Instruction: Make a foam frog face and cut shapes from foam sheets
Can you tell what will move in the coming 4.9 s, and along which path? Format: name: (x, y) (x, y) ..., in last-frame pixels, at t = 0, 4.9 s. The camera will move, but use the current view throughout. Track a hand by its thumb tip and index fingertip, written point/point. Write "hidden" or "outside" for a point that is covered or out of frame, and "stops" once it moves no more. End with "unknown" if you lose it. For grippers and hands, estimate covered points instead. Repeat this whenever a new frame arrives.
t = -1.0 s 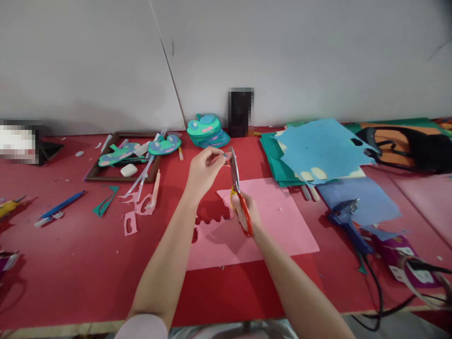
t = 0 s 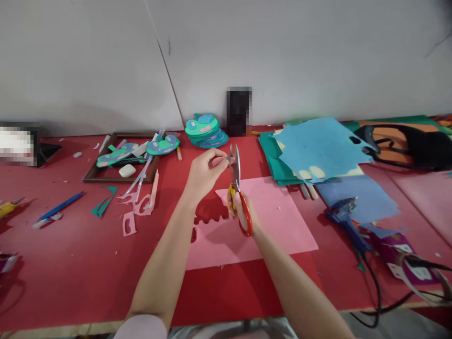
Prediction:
small pink foam piece: (227, 161) (223, 151)

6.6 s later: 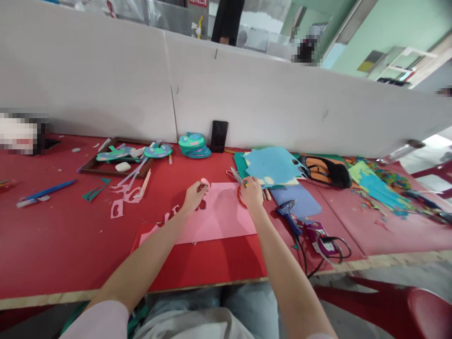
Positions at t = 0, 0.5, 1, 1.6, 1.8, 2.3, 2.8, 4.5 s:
small pink foam piece: (205, 182) (206, 183) (207, 187) (210, 184) (209, 183) (208, 185) (200, 148) (193, 136)
right hand: (243, 183)/(241, 181) (213, 187)/(212, 186) (212, 188)/(209, 186) (215, 181)/(214, 183) (214, 183)/(213, 184) (215, 183)/(214, 184) (205, 149)/(206, 150) (273, 180)/(274, 184)

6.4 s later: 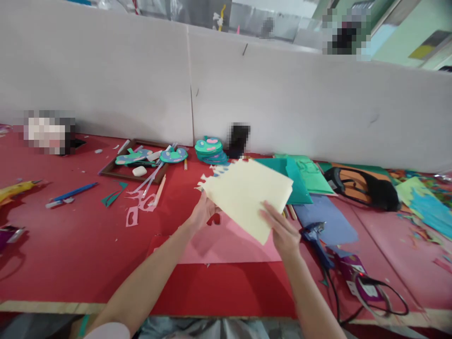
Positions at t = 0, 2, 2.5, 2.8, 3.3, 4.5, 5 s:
pale yellow foam sheet: (249, 195) (220, 179) (235, 188) (236, 191) (264, 190) (261, 192) (256, 181)
light blue foam sheet: (220, 170) (291, 182) stops
left hand: (206, 189)/(226, 192) (206, 192)/(206, 186) (211, 190)/(213, 187) unknown
right hand: (272, 223)/(261, 214) (286, 180)/(287, 175) (242, 212)/(240, 209) (268, 206)/(263, 196) (284, 207)/(286, 200) (288, 205)/(288, 200) (310, 206)/(302, 190)

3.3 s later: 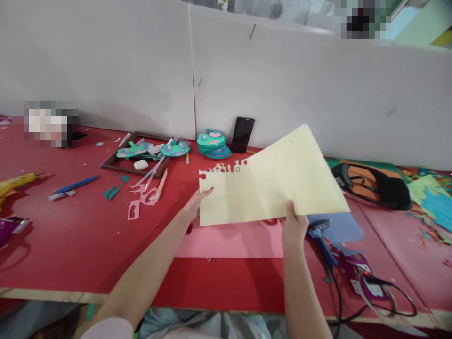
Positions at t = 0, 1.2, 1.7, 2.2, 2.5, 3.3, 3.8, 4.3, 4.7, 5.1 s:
pale yellow foam sheet: (268, 186) (265, 188) (260, 176) (264, 173) (253, 174) (229, 189) (229, 189) (231, 189) (238, 187) (271, 185)
left hand: (214, 188)/(218, 189) (216, 192)/(214, 188) (204, 187)/(205, 184) (208, 189)/(208, 184) (210, 187)/(209, 182) (209, 189)/(207, 185) (208, 189)/(206, 184) (210, 189)/(208, 186) (212, 189)/(210, 186) (214, 190)/(211, 186)
right hand: (289, 204)/(290, 197) (293, 202)/(293, 196) (317, 203)/(309, 186) (317, 190)/(313, 171) (292, 181)/(301, 172) (266, 220)/(248, 217) (265, 221)/(247, 219) (267, 223)/(249, 219) (275, 215)/(269, 197) (291, 201)/(291, 196)

